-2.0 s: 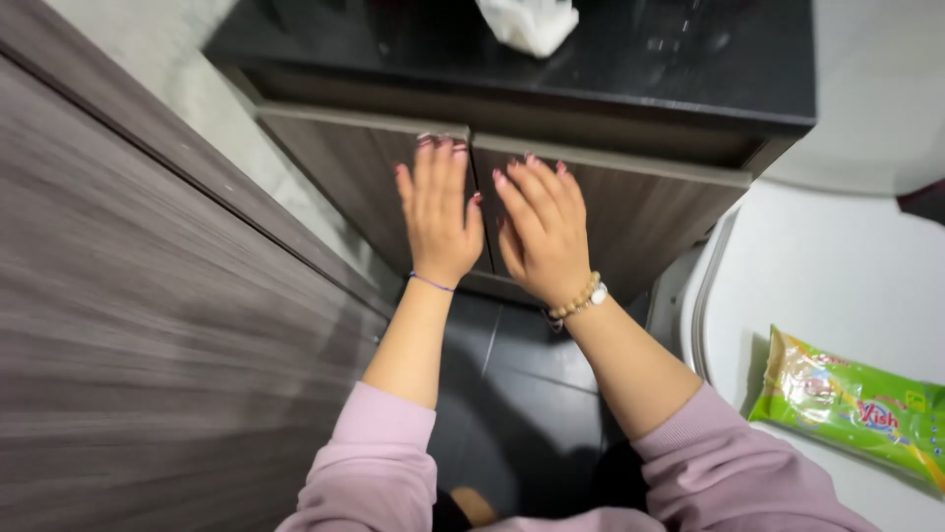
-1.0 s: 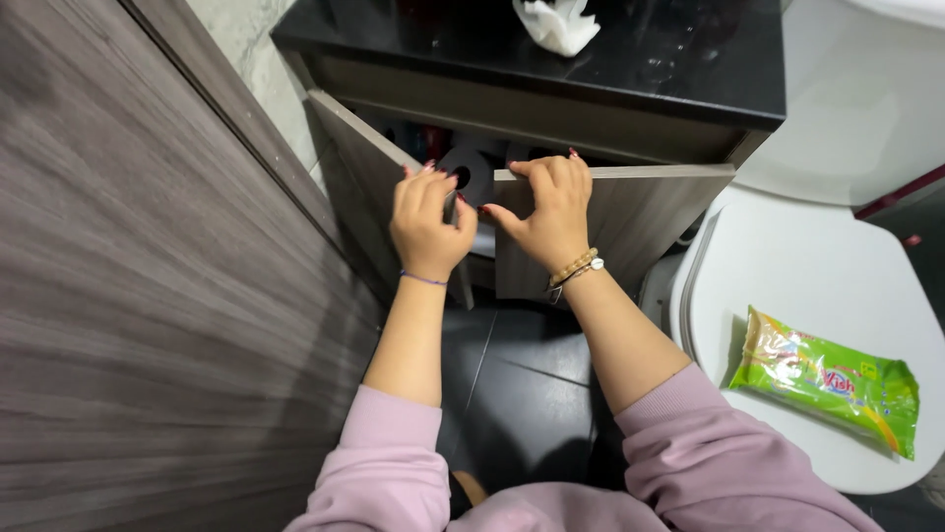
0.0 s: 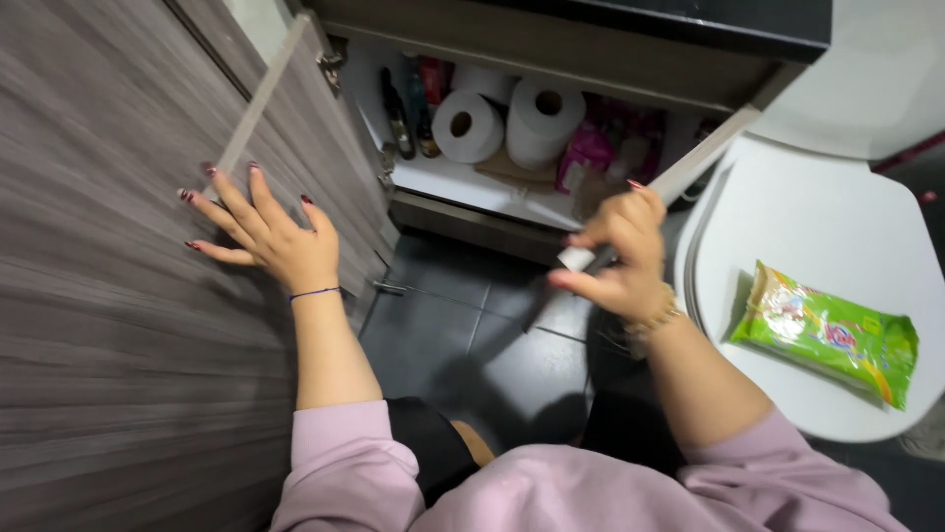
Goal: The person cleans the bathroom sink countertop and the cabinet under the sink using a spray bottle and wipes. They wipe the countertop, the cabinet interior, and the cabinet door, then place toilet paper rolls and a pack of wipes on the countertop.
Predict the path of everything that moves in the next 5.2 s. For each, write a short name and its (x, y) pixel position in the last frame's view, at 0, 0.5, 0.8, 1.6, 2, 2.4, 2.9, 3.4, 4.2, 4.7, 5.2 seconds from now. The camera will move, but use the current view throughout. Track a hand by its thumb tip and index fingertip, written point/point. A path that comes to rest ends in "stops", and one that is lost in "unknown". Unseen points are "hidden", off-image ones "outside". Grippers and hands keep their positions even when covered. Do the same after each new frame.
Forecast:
right-hinged wood-grain cabinet door: (638, 236) (706, 271) (717, 282) stops
left hand: (302, 203)/(253, 167) (539, 212)/(538, 166) (603, 239)/(622, 200) (543, 251)/(550, 215) (558, 68)/outside outside outside unknown
right hand: (551, 275)/(583, 242) (811, 329)/(789, 350) (836, 322)/(807, 352) (637, 393)/(634, 333) (643, 57)/outside outside outside unknown

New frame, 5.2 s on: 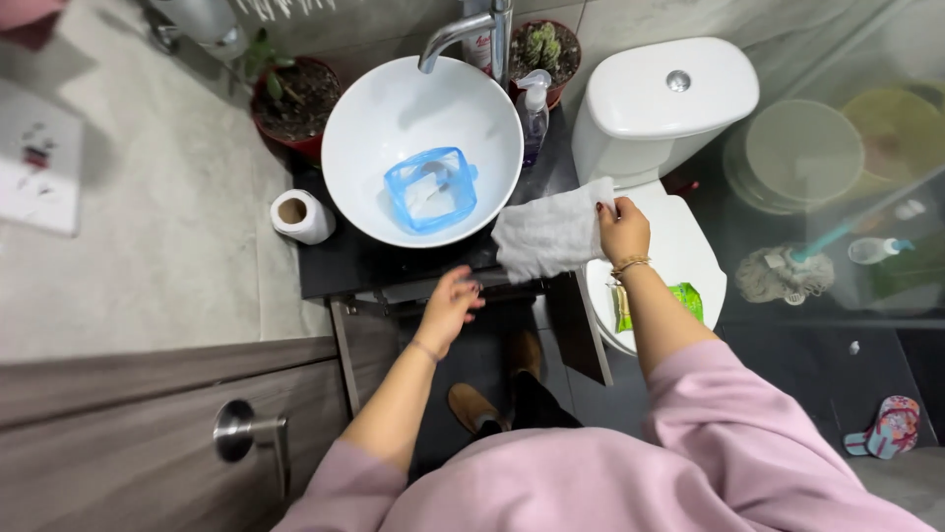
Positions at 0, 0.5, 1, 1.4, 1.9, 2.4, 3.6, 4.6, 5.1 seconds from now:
white wet wipe: (554, 232) (559, 208) (544, 195) (572, 172) (574, 188) (547, 141) (524, 230) (533, 219) (516, 167)
purple pump bottle: (533, 118) (533, 118) (533, 118) (524, 123) (555, 188) (512, 247) (464, 259) (517, 254) (516, 260)
left hand: (470, 292)/(461, 270) (551, 253)/(547, 223) (563, 168)/(539, 130) (566, 91)/(519, 77) (568, 169)/(562, 137) (536, 226)/(523, 205) (477, 230)/(456, 211) (535, 229)/(517, 201) (533, 231)/(514, 205)
right hand: (598, 207)/(604, 212) (599, 162)/(609, 164) (551, 205)/(544, 189) (546, 188)/(549, 165) (565, 213)/(562, 190) (527, 138)/(550, 110) (475, 226)/(471, 211) (508, 232)/(505, 208) (487, 174)/(494, 146)

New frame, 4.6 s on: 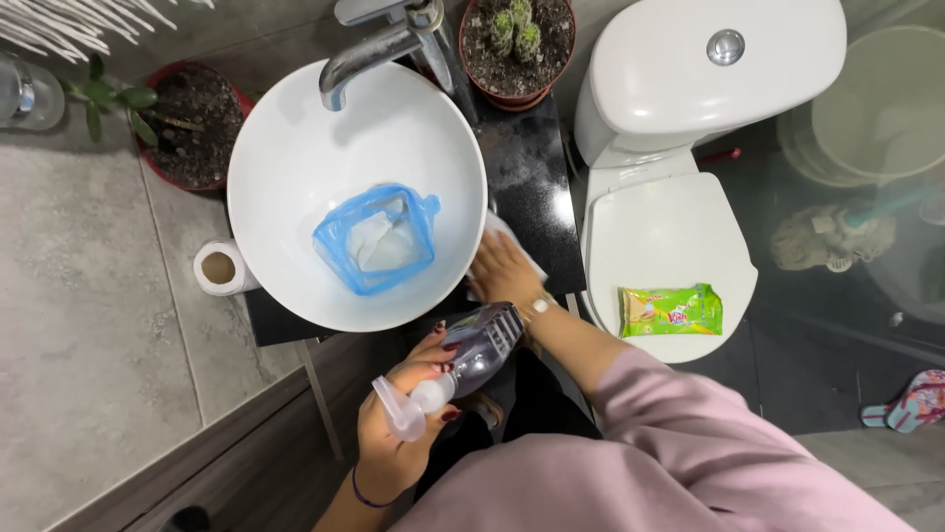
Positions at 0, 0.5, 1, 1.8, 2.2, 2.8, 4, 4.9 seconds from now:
white wet wipe: (509, 247) (493, 172) (526, 141) (507, 136) (493, 147) (503, 148) (488, 156) (459, 168)
purple pump bottle: (465, 358) (463, 356) (467, 354) (470, 357) (472, 363) (487, 361) (484, 374) (475, 392)
left hand: (465, 412)/(440, 371) (465, 403)/(439, 367) (470, 406)/(443, 369) (472, 410)/(450, 373) (475, 417)/(451, 378) (486, 412)/(469, 375) (483, 425)/(467, 387) (475, 446)/(450, 413)
right hand: (469, 285)/(468, 250) (446, 207)/(458, 164) (488, 159)/(530, 119) (475, 148)/(489, 116) (470, 170)/(465, 144) (469, 168)/(471, 134) (454, 169)/(462, 135) (412, 177)/(411, 147)

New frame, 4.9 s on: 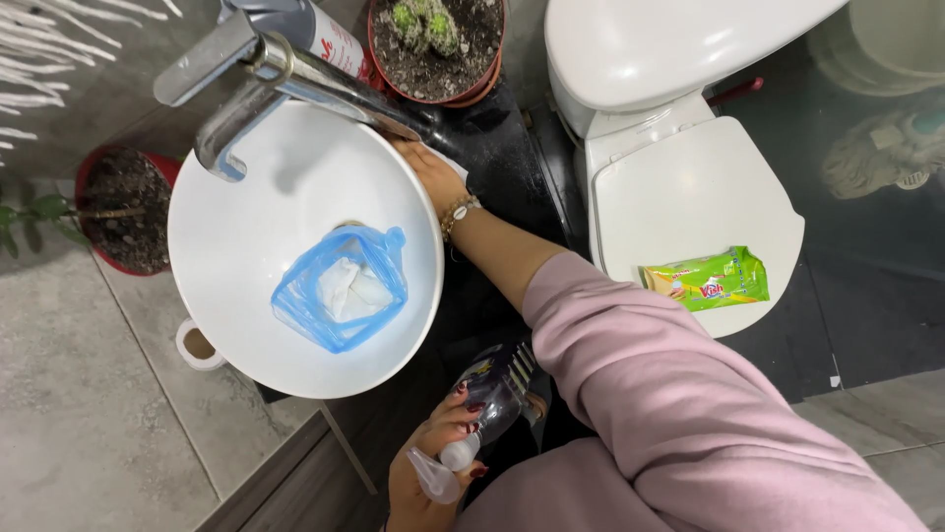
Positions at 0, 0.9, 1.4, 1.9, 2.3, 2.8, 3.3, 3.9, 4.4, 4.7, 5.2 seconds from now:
white wet wipe: (440, 163) (485, 214) (486, 287) (524, 277) (541, 189) (555, 212) (541, 249) (459, 116) (528, 73) (507, 36) (529, 68)
purple pump bottle: (487, 402) (478, 421) (472, 440) (431, 447) (442, 438) (447, 426) (450, 424) (427, 365) (449, 352) (448, 342) (469, 334)
left hand: (493, 459)/(463, 429) (486, 480)/(461, 449) (475, 484)/(456, 456) (438, 484)/(418, 458) (454, 480)/(431, 456) (451, 470)/(436, 443) (456, 465)/(438, 439) (431, 398)/(409, 370) (446, 387)/(430, 357) (451, 379)/(433, 352) (467, 374)/(450, 346)
right hand: (394, 184)/(386, 152) (455, 248)/(449, 247) (490, 307)/(454, 298) (542, 278)/(524, 268) (552, 192)/(540, 185) (574, 219)/(563, 201) (553, 256)/(525, 234) (454, 160)/(439, 142) (543, 61)/(549, 15) outside (530, 62)/(549, 8)

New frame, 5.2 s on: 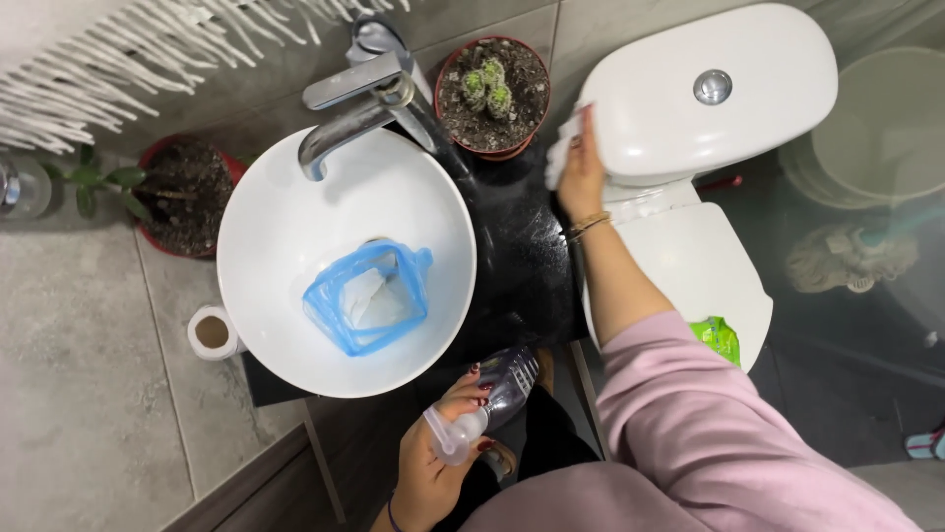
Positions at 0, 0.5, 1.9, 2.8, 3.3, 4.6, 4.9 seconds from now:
white wet wipe: (563, 152) (535, 154) hidden hidden (532, 64) (363, 317) (374, 328)
purple pump bottle: (495, 396) (492, 398) (489, 394) (499, 339) (511, 249) (509, 259) (509, 259)
left hand: (488, 436)/(477, 406) (485, 432)/(478, 404) (490, 422)/(472, 391) (500, 361)/(491, 330) (517, 259)/(509, 224) (322, 337)/(317, 304) (352, 357)/(341, 353)
right hand: (565, 149)/(587, 107) (530, 156)/(534, 105) (519, 77)/(529, 83) (511, 78)/(518, 82) (533, 65)/(535, 51) (368, 325)/(361, 316) (399, 371)/(389, 357)

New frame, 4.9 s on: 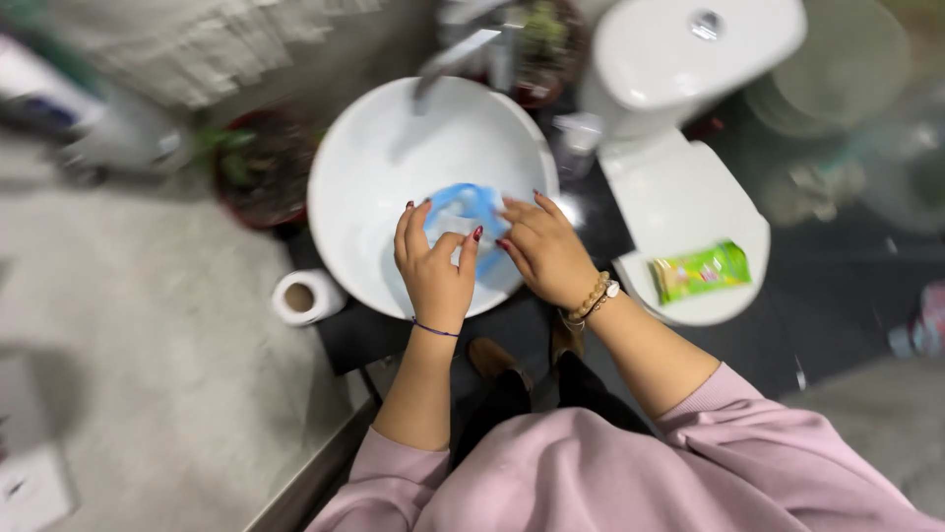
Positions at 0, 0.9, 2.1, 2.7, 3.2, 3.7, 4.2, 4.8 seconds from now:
green pack of wipes: (700, 272) (700, 272) (625, 420) (538, 520) (529, 501) (533, 500) (503, 460) (549, 495)
left hand: (471, 235)/(462, 230) (742, 281)/(744, 276) (627, 445)/(624, 406) outside outside outside outside/(468, 523) outside
right hand: (508, 251)/(501, 236) (681, 281)/(674, 286) outside/(758, 489) outside outside outside outside outside

